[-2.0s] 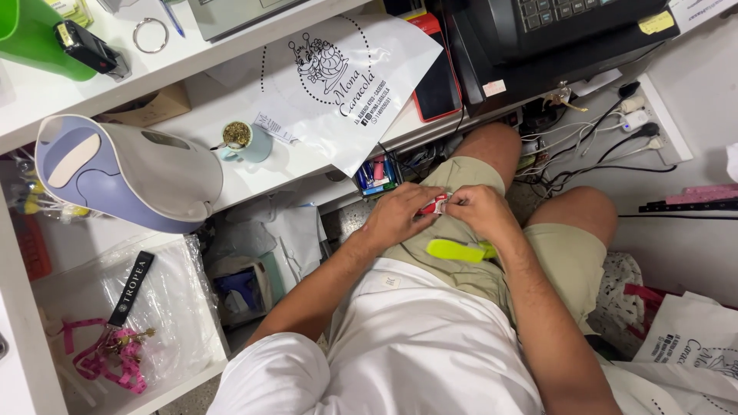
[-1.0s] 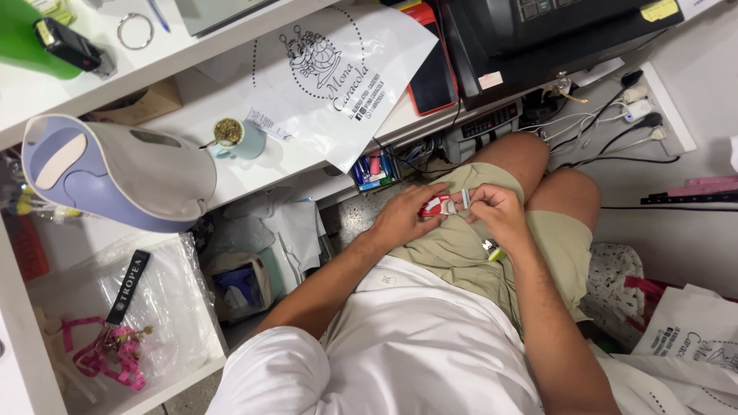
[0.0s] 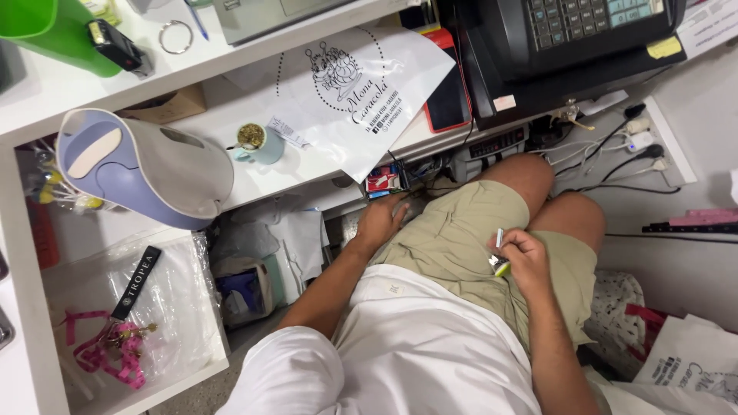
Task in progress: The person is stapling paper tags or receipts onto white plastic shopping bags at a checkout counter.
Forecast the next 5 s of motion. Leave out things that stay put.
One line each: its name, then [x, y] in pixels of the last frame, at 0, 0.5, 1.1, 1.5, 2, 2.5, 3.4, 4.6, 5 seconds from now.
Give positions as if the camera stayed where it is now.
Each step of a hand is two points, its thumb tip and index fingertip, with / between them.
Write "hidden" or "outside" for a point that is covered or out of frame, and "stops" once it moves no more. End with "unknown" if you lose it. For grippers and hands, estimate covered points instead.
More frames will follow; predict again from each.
lime green and white stapler: [499, 265] [543, 275] [598, 287] [523, 258] [520, 258] [523, 261] [517, 245] [566, 243] [554, 251]
strip of staples: [499, 237] [506, 230] [664, 322] [569, 280] [533, 229] hidden hidden hidden hidden
left hand: [408, 205]/[407, 195] [423, 202]/[424, 188] [551, 327]/[551, 328] [514, 228]/[519, 246] [501, 227]/[508, 243] [504, 229]/[507, 245] [494, 216]/[509, 228] unknown
right hand: [500, 247]/[501, 251] [507, 238]/[506, 241] [675, 334]/[645, 332] [563, 286]/[575, 279] [535, 236]/[535, 225] [520, 232]/[520, 224] [478, 289]/[530, 239] [568, 229]/[535, 230] [561, 228]/[532, 231]

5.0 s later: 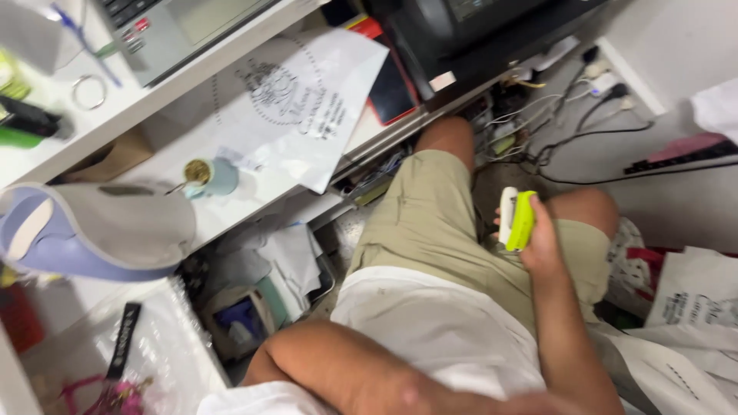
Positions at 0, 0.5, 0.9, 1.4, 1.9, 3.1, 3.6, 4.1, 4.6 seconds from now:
lime green and white stapler: [518, 220] [504, 224] [412, 203] [468, 221] [604, 238] [558, 202] [538, 241] [529, 252] [530, 259]
white printed shopping bag: [294, 101] [288, 93] [324, 135] [377, 179] [446, 201] [509, 218] [502, 218] [506, 219] [512, 222]
right hand: [533, 190]/[508, 197] [521, 202]/[491, 189] [408, 183]/[396, 174] [458, 205]/[446, 197] [627, 224]/[601, 191] [521, 226]/[550, 195] [516, 257]/[520, 214] [515, 271]/[522, 228] [516, 269]/[522, 242]

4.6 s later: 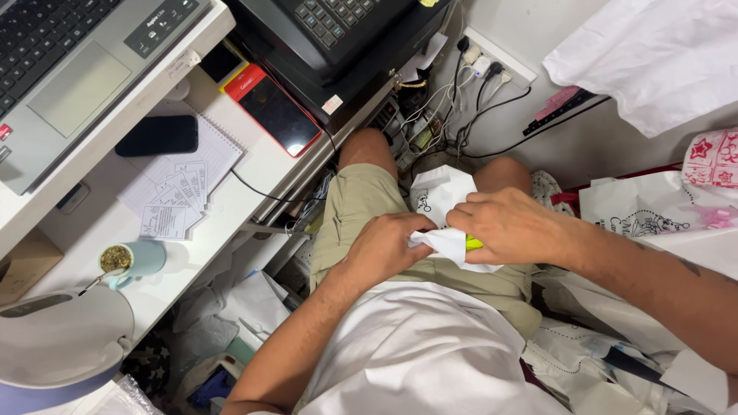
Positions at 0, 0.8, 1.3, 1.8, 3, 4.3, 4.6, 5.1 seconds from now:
lime green and white stapler: [473, 240] [508, 233] [639, 300] outside [526, 310] [698, 355] [571, 251] [476, 251]
white printed shopping bag: [445, 213] [426, 200] [533, 191] outside outside hidden hidden hidden
white printed shopping bag: hidden hidden hidden hidden hidden [579, 223] [528, 184] [422, 202]
left hand: [431, 246]/[436, 230] [401, 182]/[400, 201] [516, 124]/[504, 125] outside outside [561, 173]/[564, 177] [485, 176]/[484, 178] [400, 245]/[392, 237]
right hand: [464, 253]/[462, 227] [503, 253]/[478, 219] [617, 317]/[615, 252] outside [532, 299]/[544, 274] outside [567, 236]/[557, 201] [468, 272]/[438, 249]

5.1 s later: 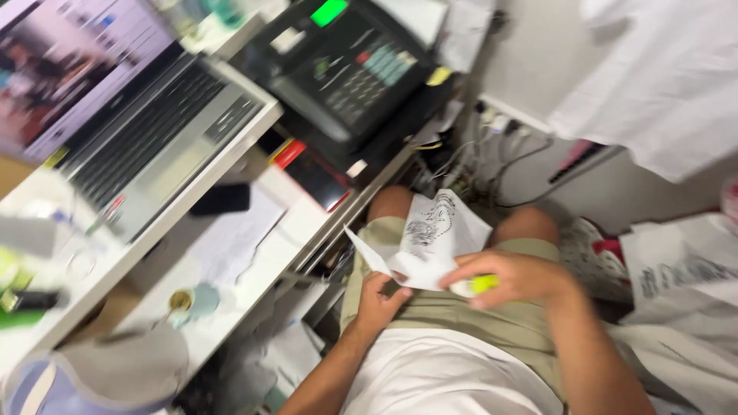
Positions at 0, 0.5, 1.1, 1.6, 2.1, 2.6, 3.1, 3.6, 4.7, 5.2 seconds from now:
lime green and white stapler: [476, 285] [578, 272] [533, 292] [534, 307] [553, 293] [503, 333] [501, 315] [525, 339] [532, 336] [532, 336]
white printed shopping bag: [429, 242] [496, 250] [466, 262] [464, 273] [498, 268] [473, 259] [491, 275] [505, 281] [460, 257] [490, 279]
small printed paper tag: hidden hidden [241, 267] [328, 285] [440, 290] [441, 263] [459, 273] [472, 279] [508, 252] [473, 266]
left hand: [415, 286]/[408, 278] [355, 243]/[353, 244] [277, 281]/[247, 265] [315, 275]/[321, 274] [442, 275]/[446, 274] [438, 252]/[440, 246] [458, 263]/[463, 254] [474, 271]/[478, 259] [459, 259]/[460, 246] [477, 285]/[482, 260]
right hand: [469, 305]/[442, 284] [584, 263]/[542, 241] [529, 286]/[494, 270] [533, 299]/[494, 279] [564, 284]/[524, 260] [501, 347]/[492, 311] [492, 324]/[486, 302] [510, 305]/[509, 310] [515, 262]/[537, 232] [491, 259]/[478, 257]

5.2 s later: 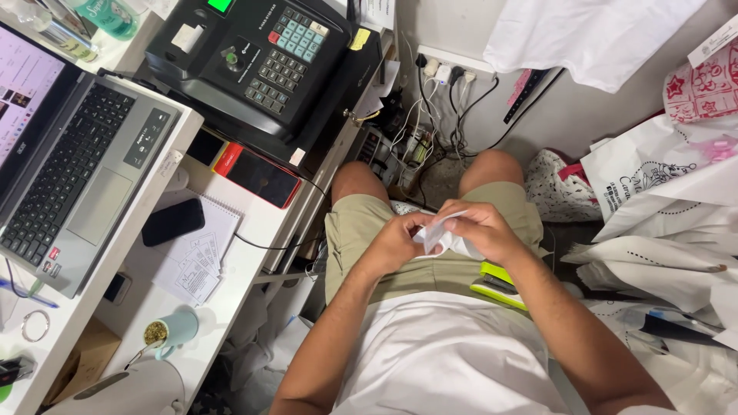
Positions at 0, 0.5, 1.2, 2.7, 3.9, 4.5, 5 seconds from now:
lime green and white stapler: [499, 286] [499, 286] [499, 286] [499, 286] [494, 187] [463, 213] [458, 228]
white printed shopping bag: [452, 242] [441, 247] [445, 249] [440, 231] [459, 221] [454, 234] [451, 229]
small printed paper tag: [434, 234] [432, 232] [442, 234] [424, 219] [443, 227] [444, 231] hidden
left hand: [443, 251]/[444, 225] [438, 241]/[440, 220] [432, 244]/[443, 226] [406, 226]/[405, 221] [434, 227]/[436, 224] [439, 229]/[440, 227] [441, 226]/[441, 222]
right hand: [447, 224]/[435, 225] [448, 224]/[435, 223] [447, 237]/[445, 226] [432, 218]/[435, 213] [498, 190]/[500, 159] [463, 232]/[457, 188] [468, 244]/[462, 210]

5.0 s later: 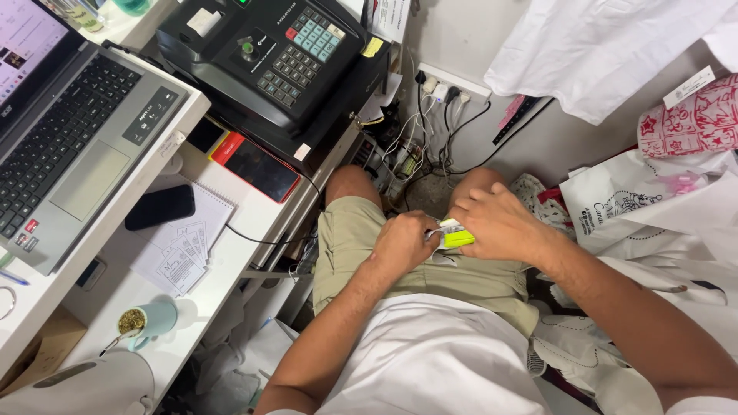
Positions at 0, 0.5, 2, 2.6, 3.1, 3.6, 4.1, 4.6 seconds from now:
lime green and white stapler: [457, 235] [453, 232] [548, 306] stops
white printed shopping bag: [445, 237] [433, 230] [614, 229] outside outside outside stops
white printed shopping bag: hidden hidden hidden hidden hidden hidden [612, 285] [635, 280]
left hand: [438, 233]/[437, 229] [448, 246]/[445, 217] [662, 94]/[674, 83] outside outside outside [598, 294]/[612, 272] [607, 295]/[604, 296]
right hand: [461, 253]/[458, 219] [451, 251]/[452, 224] [702, 282]/[721, 277] outside outside outside [670, 268]/[703, 275] [733, 307]/outside

